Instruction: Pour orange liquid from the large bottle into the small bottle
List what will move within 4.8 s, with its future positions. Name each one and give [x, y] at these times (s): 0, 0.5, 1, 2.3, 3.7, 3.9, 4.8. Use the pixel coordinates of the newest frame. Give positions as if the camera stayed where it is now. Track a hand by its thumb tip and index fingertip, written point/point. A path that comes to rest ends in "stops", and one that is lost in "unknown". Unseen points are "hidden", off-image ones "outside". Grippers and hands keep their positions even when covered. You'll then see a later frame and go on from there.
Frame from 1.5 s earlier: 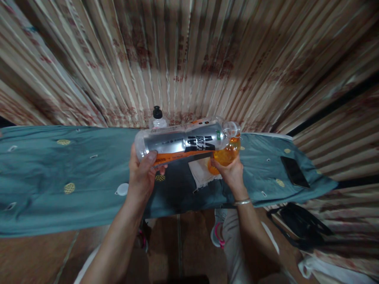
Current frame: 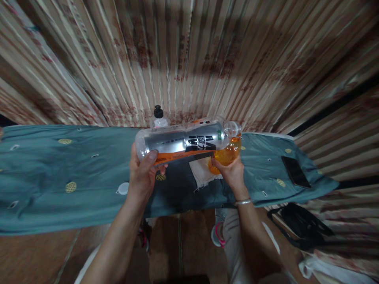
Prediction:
left hand: [160, 149]/[151, 138] [159, 149]/[152, 140] [159, 149]/[150, 138] [157, 150]/[152, 146] [153, 149]/[147, 141] [152, 149]/[146, 137] [151, 150]/[144, 141]

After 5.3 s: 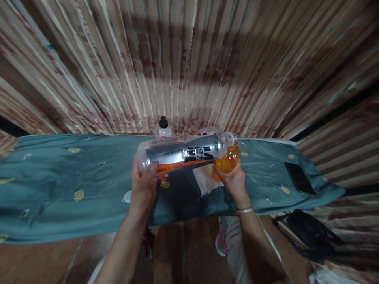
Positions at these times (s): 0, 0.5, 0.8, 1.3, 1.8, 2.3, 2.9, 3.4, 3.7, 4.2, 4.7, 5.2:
left hand: [159, 160]/[151, 150] [159, 160]/[152, 150] [160, 161]/[154, 151] [161, 160]/[156, 149] [161, 160]/[157, 152] [162, 159]/[157, 152] stops

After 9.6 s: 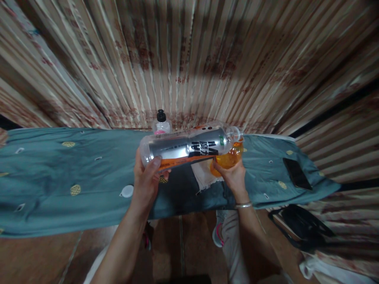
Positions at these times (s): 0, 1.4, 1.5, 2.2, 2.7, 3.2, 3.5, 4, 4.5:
large clear bottle with silver label: [188, 146] [177, 147] [177, 147] [176, 148] [176, 148] [172, 148] [172, 148] stops
small clear bottle of orange liquid: [229, 154] [225, 153] [225, 153] [223, 152] [224, 152] [222, 152] stops
left hand: [162, 154]/[156, 141] [152, 155]/[149, 145] [151, 156]/[148, 143] [149, 157]/[148, 144] [151, 160]/[142, 144] [146, 160]/[140, 145] [145, 160]/[139, 146] [142, 159]/[136, 145] [142, 159]/[134, 144]

